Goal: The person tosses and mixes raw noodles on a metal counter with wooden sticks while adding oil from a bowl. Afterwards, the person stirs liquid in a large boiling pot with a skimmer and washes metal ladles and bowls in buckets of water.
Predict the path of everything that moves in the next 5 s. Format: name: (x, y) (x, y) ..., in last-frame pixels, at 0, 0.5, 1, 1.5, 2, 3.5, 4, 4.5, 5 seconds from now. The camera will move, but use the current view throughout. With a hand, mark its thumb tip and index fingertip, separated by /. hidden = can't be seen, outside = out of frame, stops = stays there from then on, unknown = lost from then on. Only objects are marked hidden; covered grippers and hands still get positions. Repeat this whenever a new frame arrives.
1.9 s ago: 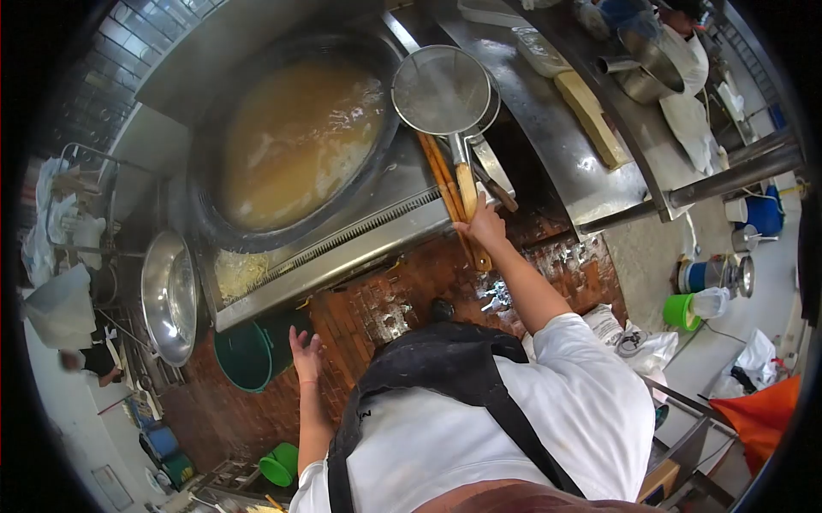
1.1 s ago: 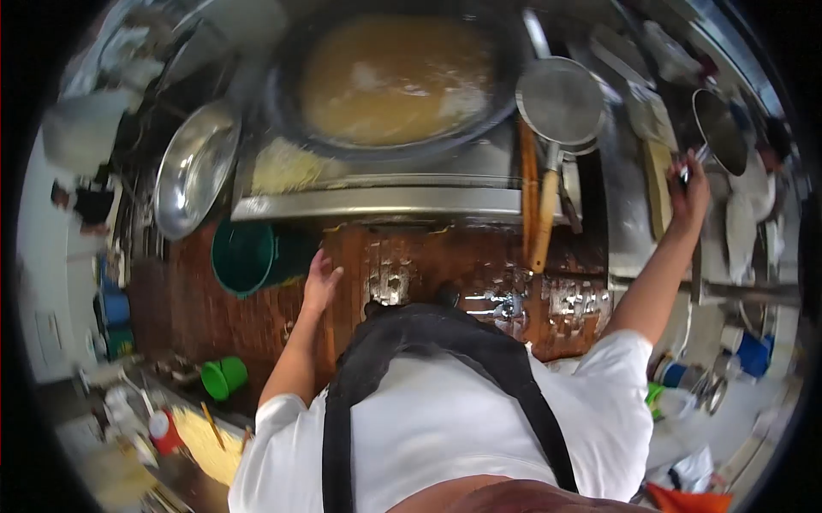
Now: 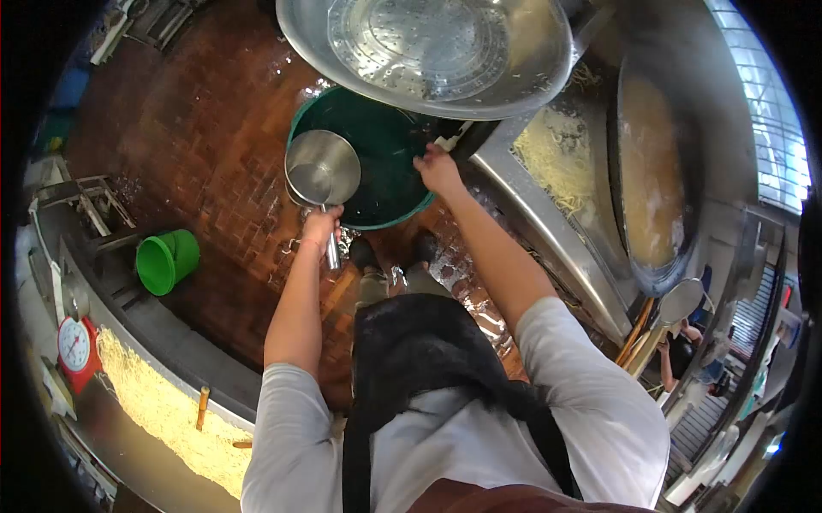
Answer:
steel water dipper with handle: (322, 171) (335, 147) (346, 148) (358, 163) (356, 168) (337, 136) (230, 97) (352, 3) (548, 8)
left hand: (341, 205)/(336, 209) (355, 172)/(350, 174) (361, 168)/(351, 174) (365, 187)/(362, 189) (367, 200)/(364, 198) (360, 176)/(352, 184) (268, 167)/(259, 163) (364, 89)/(334, 82) (519, 52)/(508, 46)
right hand: (416, 161)/(426, 147) (417, 121)/(425, 112) (424, 140)/(428, 132) (420, 132)/(423, 127) (410, 179)/(403, 175) (400, 187)/(397, 182) (312, 86)/(311, 87) (361, 89)/(365, 84) (543, 73)/(544, 67)

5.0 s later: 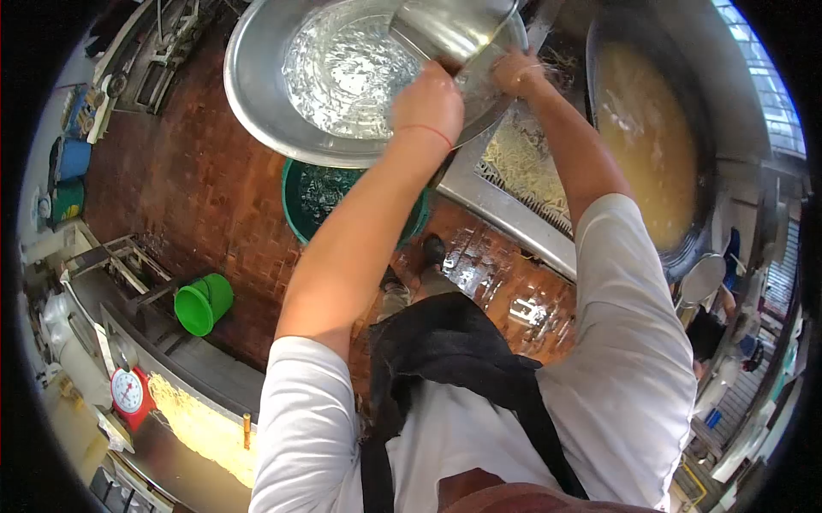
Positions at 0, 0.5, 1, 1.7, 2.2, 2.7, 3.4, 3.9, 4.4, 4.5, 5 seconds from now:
steel water dipper with handle: (452, 28) (194, 190) (314, 191) (341, 206) (200, 197) (188, 127) (313, 197) (337, 206) (364, 196) (357, 199) (281, 247)
left hand: (436, 89)/(427, 83) (237, 225)/(221, 225) (315, 222)/(311, 223) (350, 247)/(343, 244) (246, 254)/(234, 246) (216, 191)/(199, 183) (322, 232)/(311, 226) (347, 215)/(344, 217) (349, 233)/(346, 228) (344, 246)/(342, 238) (281, 327)/(274, 313)
right hand: (495, 82)/(496, 73) (511, 78)/(509, 62) (429, 138)/(424, 128) (440, 149)/(428, 143) (260, 149)/(257, 137) (255, 145)/(264, 134) (493, 114)/(484, 106) (585, 221)/(573, 210) (614, 294)/(612, 283) (616, 313)/(618, 303) (609, 314)/(611, 304)

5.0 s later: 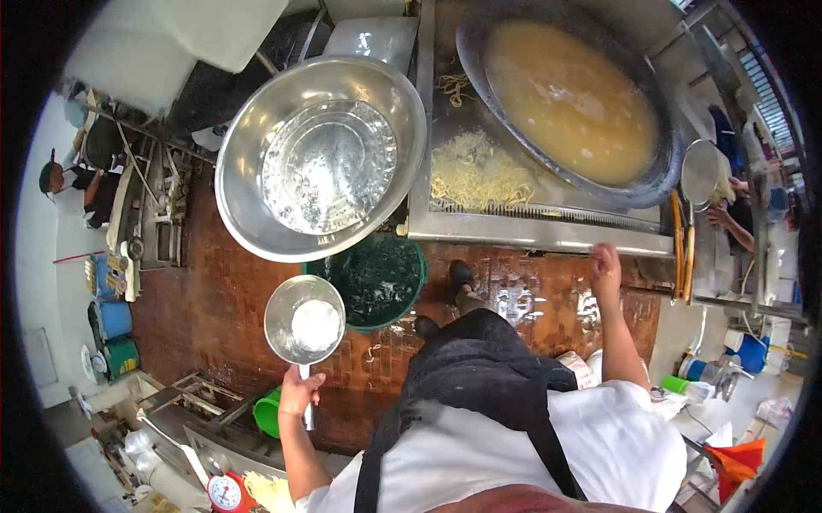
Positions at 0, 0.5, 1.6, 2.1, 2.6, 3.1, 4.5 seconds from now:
steel water dipper with handle: (304, 322) (301, 106) (409, 3) (411, 32) (416, 47) (413, 68) (338, 290)
left hand: (322, 377)/(315, 370) (299, 153)/(294, 157) (407, 25)/(402, 28) (401, 56)/(394, 60) (402, 79)/(396, 79) (407, 112)/(400, 109) (353, 314)/(342, 314)
right hand: (598, 262)/(593, 252) (544, 188)/(537, 180) (557, 178)/(551, 167) (507, 177)/(498, 166) (432, 89)/(439, 72) (429, 131)/(421, 110) (415, 219)/(411, 195)

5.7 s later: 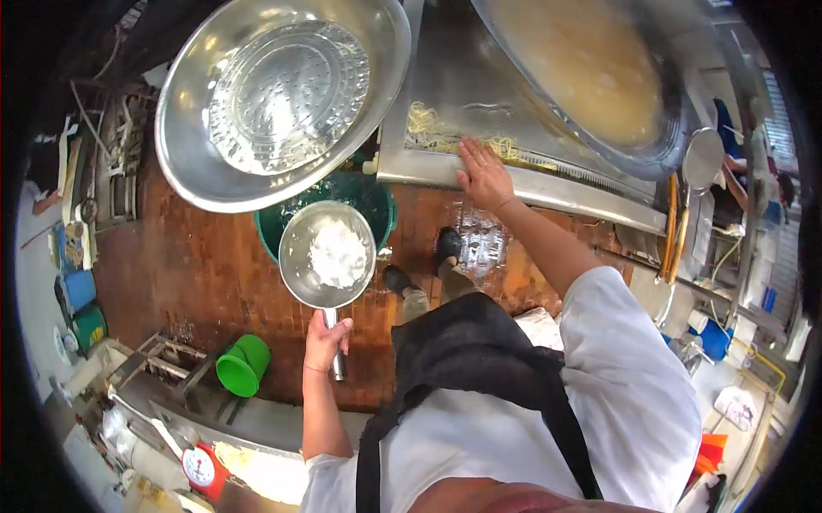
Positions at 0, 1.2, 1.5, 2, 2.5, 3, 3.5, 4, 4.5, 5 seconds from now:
steel water dipper with handle: (327, 256) (452, 74) (456, 53) (461, 57) (461, 71) (480, 28) (332, 81) (180, 293) (235, 311) (326, 273)
left hand: (350, 322)/(342, 312) (461, 162)/(435, 154) (461, 123)/(433, 120) (472, 123)/(446, 128) (456, 127)/(442, 119) (459, 102)/(446, 83) (346, 179)/(311, 149) (239, 330)/(220, 330) (275, 320)/(274, 325) (356, 293)/(357, 306)
right hand: (462, 171)/(465, 142) (446, 72)/(440, 69) (457, 92)/(459, 86) (544, 155)/(542, 152) (458, 119)/(454, 112) (483, 119)/(482, 117) (468, 156)/(467, 154) (446, 193)/(461, 150) (453, 197)/(462, 148) (452, 197)/(462, 148)

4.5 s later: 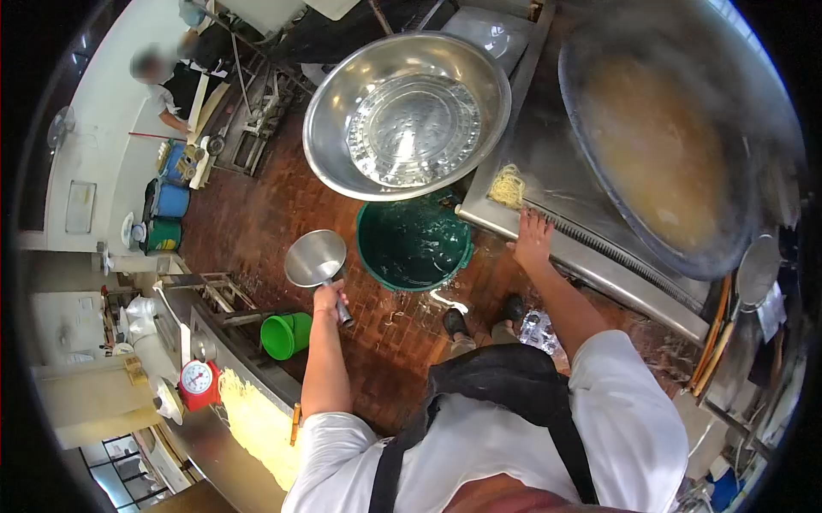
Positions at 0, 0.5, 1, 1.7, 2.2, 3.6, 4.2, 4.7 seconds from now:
steel water dipper with handle: (316, 260) (395, 259) (444, 256) (454, 255) (448, 250) (450, 255) (476, 242) (499, 219)
clump of cooked noodle scraps: (506, 187) (506, 187) (506, 187) (506, 184) (508, 192) (493, 195) (540, 162) (510, 228)
left hand: (341, 282)/(338, 285) (410, 284)/(406, 294) (456, 305)/(450, 306) (468, 304)/(461, 305) (464, 300)/(458, 303) (468, 305)/(461, 306) (487, 297)/(478, 285) (503, 270)/(497, 273)
right hand: (511, 245)/(527, 207) (511, 245)/(527, 207) (526, 210)/(532, 203) (488, 195)/(490, 183) (522, 208)/(533, 202) (479, 199)/(492, 195) (528, 141)/(528, 141) (530, 223)/(533, 207)

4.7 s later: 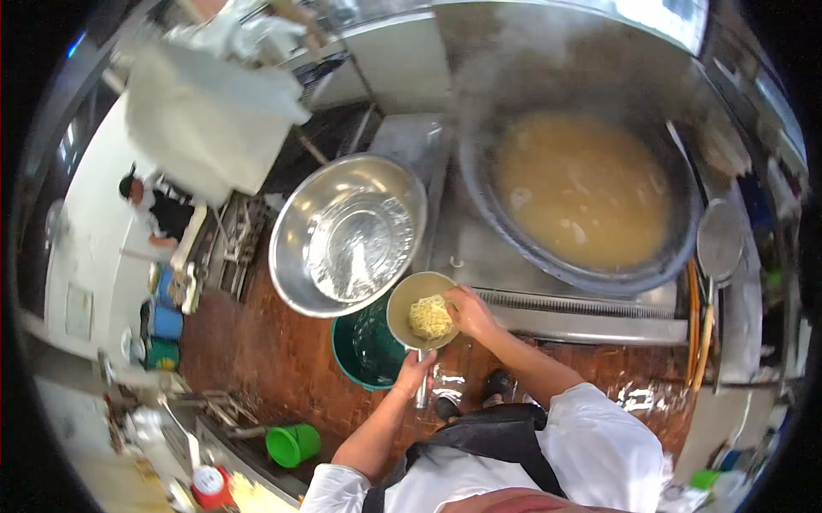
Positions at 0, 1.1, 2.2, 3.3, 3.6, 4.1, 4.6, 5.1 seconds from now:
steel water dipper with handle: (423, 312) (394, 344) (385, 350) (423, 316) (419, 307) (341, 363) (270, 367) (228, 345)
clump of cooked noodle scraps: (430, 317) (406, 339) (395, 348) (432, 320) (418, 315) (344, 368) (278, 369) (229, 348)
left hand: (435, 352)/(433, 356) (412, 381)/(407, 388) (405, 388)/(403, 391) (430, 356)/(427, 367) (418, 341)/(424, 351) (362, 393)/(362, 397) (282, 381)/(291, 382) (247, 342)/(248, 345)
right hand: (446, 308)/(446, 294) (445, 288)/(440, 286) (423, 283)/(433, 282) (461, 246)/(464, 260) (416, 303)/(416, 298) (432, 312)/(444, 290) (402, 295)/(415, 276) (411, 296)/(422, 278)

